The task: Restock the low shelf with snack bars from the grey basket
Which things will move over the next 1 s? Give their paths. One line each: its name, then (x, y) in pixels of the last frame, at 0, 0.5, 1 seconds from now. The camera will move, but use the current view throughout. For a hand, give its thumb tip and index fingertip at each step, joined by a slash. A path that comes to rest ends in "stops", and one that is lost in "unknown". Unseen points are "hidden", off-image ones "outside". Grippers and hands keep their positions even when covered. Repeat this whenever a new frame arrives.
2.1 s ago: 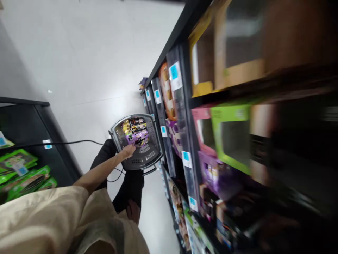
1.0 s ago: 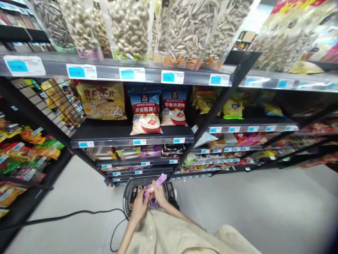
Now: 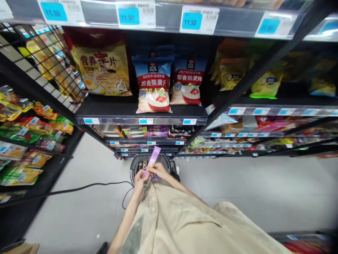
purple snack bar: (151, 162) (147, 170) (153, 166)

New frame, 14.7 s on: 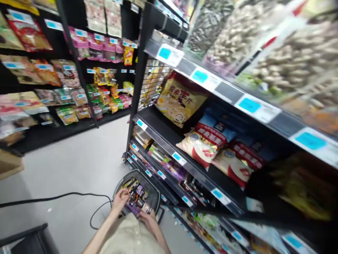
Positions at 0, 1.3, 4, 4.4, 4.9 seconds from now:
dark brown snack bar: (145, 207) (153, 203) (148, 184) hidden hidden
white display box of dark snack bars: (142, 137) (142, 137) (156, 175) (156, 162) (156, 152)
left hand: (130, 194)/(128, 193) (156, 199)/(156, 196) (147, 196)/(145, 188) (151, 176)/(149, 171) (157, 158)/(153, 156)
right hand: (141, 213)/(140, 211) (157, 202)/(155, 203) (149, 190)/(147, 189) (169, 199)/(166, 197) (167, 211)/(164, 209)

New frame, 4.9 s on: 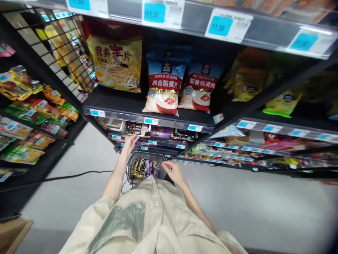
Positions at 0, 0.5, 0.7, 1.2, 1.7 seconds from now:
left hand: (136, 135)/(132, 135) (133, 136)/(132, 135) (132, 139)/(131, 138) (136, 132)/(135, 132) (136, 122)/(135, 125)

